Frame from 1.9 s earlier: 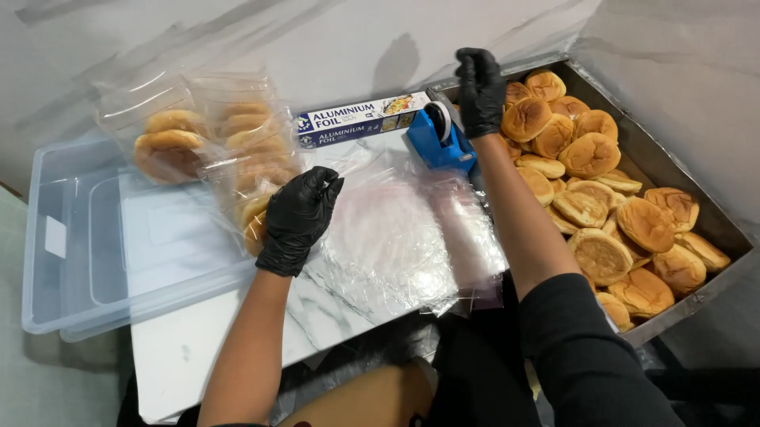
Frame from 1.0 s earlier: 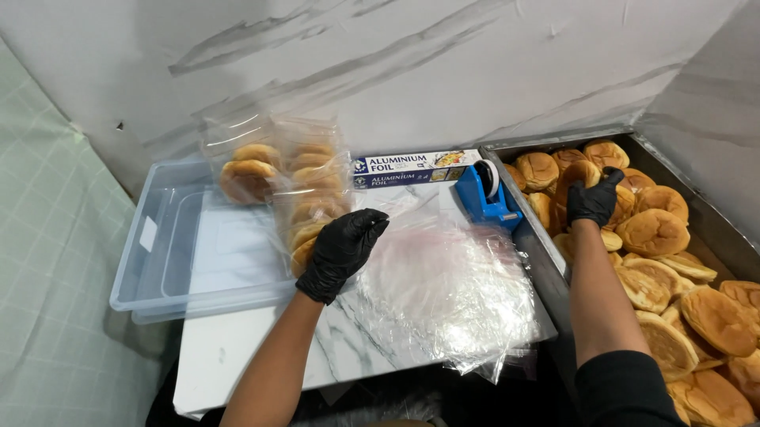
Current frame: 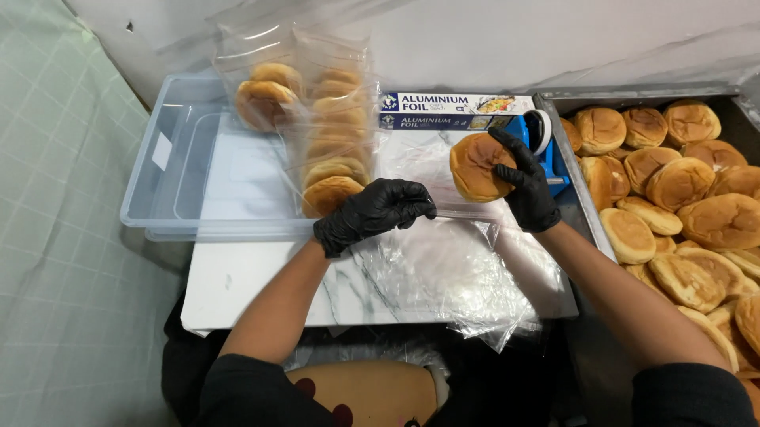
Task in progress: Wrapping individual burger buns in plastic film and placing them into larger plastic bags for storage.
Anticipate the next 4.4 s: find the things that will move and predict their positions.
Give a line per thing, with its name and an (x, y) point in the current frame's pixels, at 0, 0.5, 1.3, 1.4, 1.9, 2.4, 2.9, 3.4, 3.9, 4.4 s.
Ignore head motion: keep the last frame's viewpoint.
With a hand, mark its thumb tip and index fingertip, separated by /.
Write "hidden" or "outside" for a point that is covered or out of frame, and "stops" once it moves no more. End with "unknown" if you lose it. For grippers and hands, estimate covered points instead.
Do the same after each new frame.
burger bun: (481, 167) (457, 177) (457, 213) (453, 216) (448, 198) (434, 224) (440, 220) (437, 223) (430, 217) (429, 215)
clear plastic bag: (454, 231) (455, 237) (450, 238) (448, 238) (447, 222) (438, 235) (440, 235) (439, 235) (435, 229) (435, 228)
left hand: (428, 203)/(432, 199) (430, 205)/(430, 208) (428, 194)/(419, 204) (429, 196)/(422, 203) (424, 183)/(415, 187) (424, 182)/(411, 176) (422, 182)/(415, 180) (434, 210)/(414, 195) (429, 197)/(410, 185) (429, 193)/(410, 182)
right hand: (492, 163)/(497, 126) (465, 209)/(480, 142) (458, 203)/(452, 168) (464, 200)/(449, 167) (457, 224)/(465, 154) (447, 224)/(439, 189) (451, 214)/(444, 179) (449, 217)/(445, 181) (451, 212)/(451, 171) (459, 206)/(462, 174)

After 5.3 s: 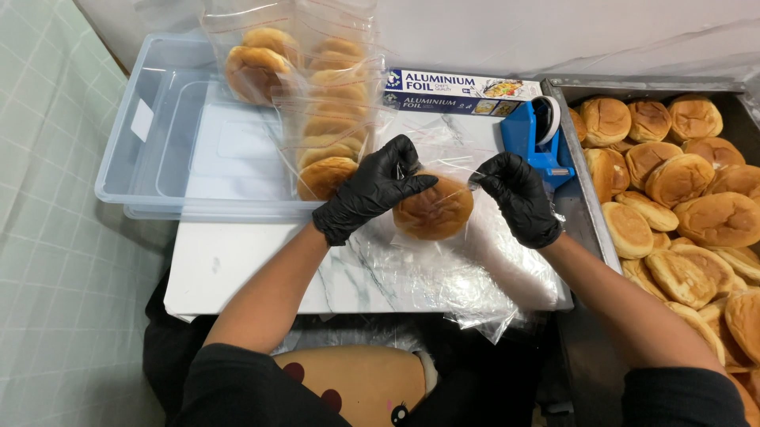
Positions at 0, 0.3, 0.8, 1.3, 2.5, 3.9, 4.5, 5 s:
burger bun: (432, 205) (430, 204) (430, 205) (432, 220) (464, 155) (463, 178) (465, 182) (466, 184)
clear plastic bag: (436, 209) (434, 206) (432, 206) (433, 213) (461, 160) (472, 179) (475, 182) (476, 185)
left hand: (433, 179)/(415, 164) (432, 177)/(413, 163) (429, 171)/(415, 166) (423, 161)/(422, 155) (442, 181)/(443, 160) (457, 197)/(452, 165) (458, 197)/(453, 166) (453, 200)/(452, 176)
right hand: (477, 175)/(478, 171) (470, 184)/(470, 164) (452, 207)/(457, 171) (447, 216)/(450, 177) (487, 157)/(500, 127) (501, 141)/(487, 135) (485, 164)/(495, 152) (518, 147)/(497, 146)

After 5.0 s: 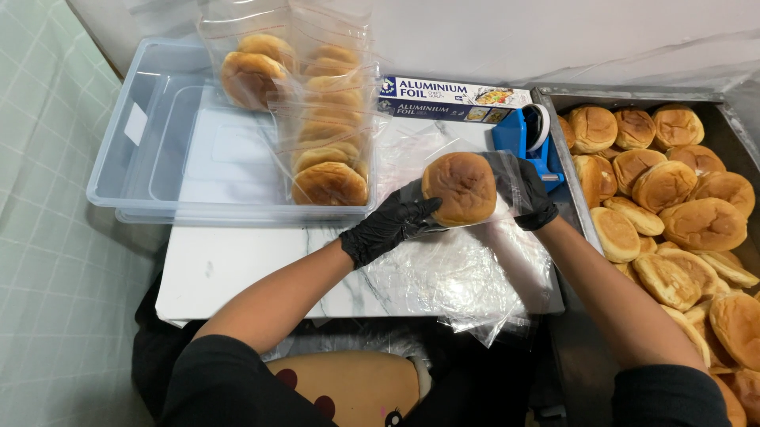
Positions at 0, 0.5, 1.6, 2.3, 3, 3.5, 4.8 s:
burger bun: (460, 189) (459, 192) (456, 189) (461, 170) (447, 169) (447, 171) (435, 172)
clear plastic bag: (469, 190) (472, 192) (473, 191) (478, 175) (465, 176) (463, 177) (456, 177)
left hand: (447, 203)/(446, 180) (452, 212)/(451, 184) (453, 213)/(446, 169) (446, 201)/(453, 188) (451, 197)/(441, 172) (455, 198)/(445, 171) (442, 184)/(437, 168)
right hand: (509, 153)/(490, 152) (484, 174)/(481, 160) (494, 157)/(491, 152) (496, 152)/(489, 150) (499, 158)/(490, 158) (488, 161)/(486, 154) (473, 176)/(470, 168)

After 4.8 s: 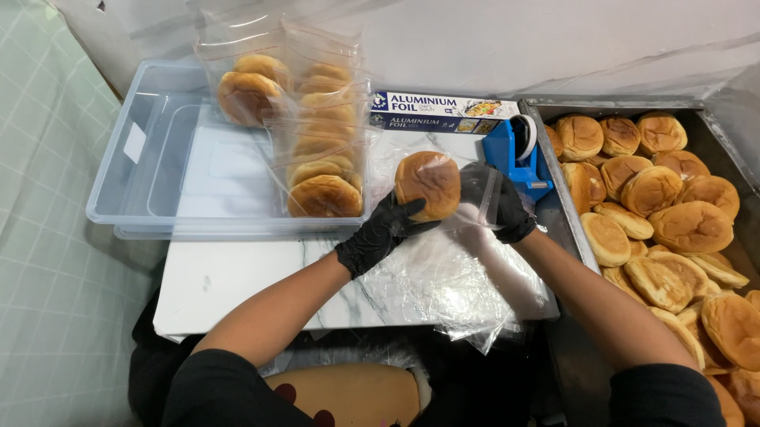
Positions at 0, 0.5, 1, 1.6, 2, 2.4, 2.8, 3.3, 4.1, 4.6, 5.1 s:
burger bun: (427, 185) (426, 187) (426, 196) (425, 193) (425, 193) (421, 191) (421, 190) (422, 192) (420, 190) (429, 187) (458, 206)
clear plastic bag: (448, 190) (447, 191) (448, 199) (445, 191) (446, 190) (446, 184) (443, 180) (443, 179) (440, 174) (444, 173) (459, 187)
left hand: (434, 197)/(428, 182) (429, 181)/(428, 175) (433, 194)/(427, 183) (418, 186)/(423, 177) (423, 190)/(422, 176) (429, 196)/(420, 177) (427, 195)/(419, 175) (425, 191)/(416, 176) (419, 186)/(413, 171) (421, 185)/(414, 168) (424, 196)/(424, 168)
right hand: (465, 188)/(462, 180) (463, 187)/(458, 178) (463, 192)/(457, 179) (465, 192)/(456, 184) (478, 180)/(457, 191) (562, 146)/(505, 144) (475, 181)/(477, 175) (518, 165)/(491, 150) (498, 195)/(475, 181) (475, 166)/(474, 166) (496, 162)/(496, 164)

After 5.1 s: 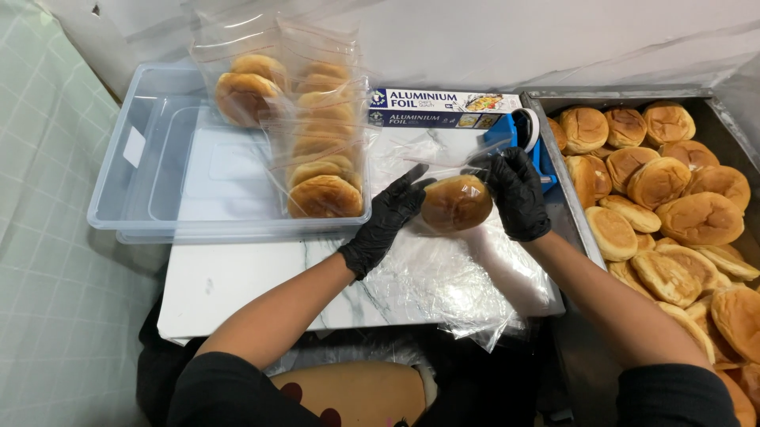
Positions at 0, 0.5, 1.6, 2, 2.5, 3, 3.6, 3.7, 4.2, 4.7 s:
burger bun: (456, 203) (455, 192) (442, 202) (463, 190) (474, 179) (478, 176) (472, 180) (475, 179) (450, 203) (450, 204)
clear plastic bag: (457, 184) (459, 183) (452, 182) (469, 168) (480, 158) (486, 156) (480, 158) (483, 158) (451, 188) (451, 185)
left hand: (422, 193)/(421, 165) (441, 196)/(441, 183) (414, 182)/(422, 169) (421, 186)/(420, 169) (430, 203)/(427, 214) (426, 199)/(422, 205) (430, 207)/(424, 212) (431, 206)/(425, 206) (444, 229)/(436, 200) (443, 219)/(436, 196)
right hand: (494, 157)/(494, 159) (499, 152)/(496, 153) (467, 180)/(453, 166) (480, 165)/(456, 165) (493, 178)/(473, 175) (502, 225)/(485, 218) (490, 229)/(476, 219) (472, 198)/(458, 187) (467, 182)/(454, 168) (495, 146)/(466, 157)

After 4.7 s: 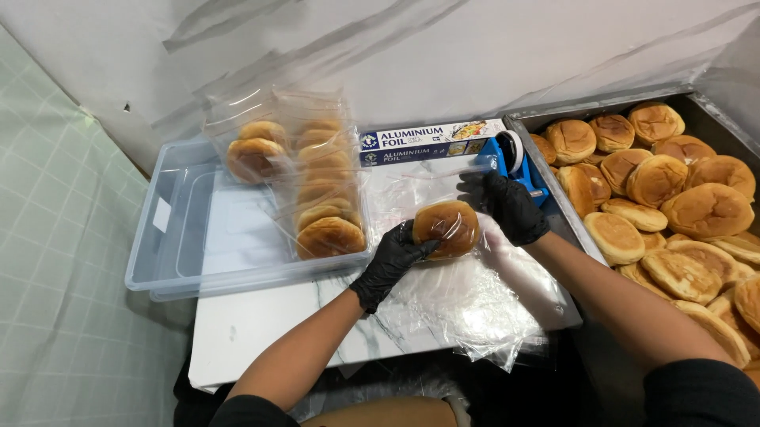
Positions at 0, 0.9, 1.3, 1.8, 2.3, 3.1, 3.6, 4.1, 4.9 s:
burger bun: (446, 229) (429, 213) (428, 212) (427, 212) (425, 211) (435, 221) (447, 235) (442, 230) (434, 219)
clear plastic bag: (443, 211) (425, 195) (422, 193) (422, 195) (420, 195) (431, 204) (439, 217) (437, 214) (432, 203)
left hand: (441, 244)/(433, 223) (427, 226)/(415, 211) (424, 225)/(413, 209) (422, 226)/(411, 210) (411, 223)/(408, 209) (431, 236)/(421, 216) (442, 249)/(436, 230) (436, 243)/(429, 226) (425, 231)/(419, 215)
right hand: (476, 170)/(452, 183) (463, 200)/(462, 195) (461, 212)/(460, 201) (461, 231)/(456, 213) (459, 218)/(458, 210) (468, 190)/(458, 174) (470, 183)/(448, 186) (498, 169)/(468, 155) (446, 212)/(440, 187)

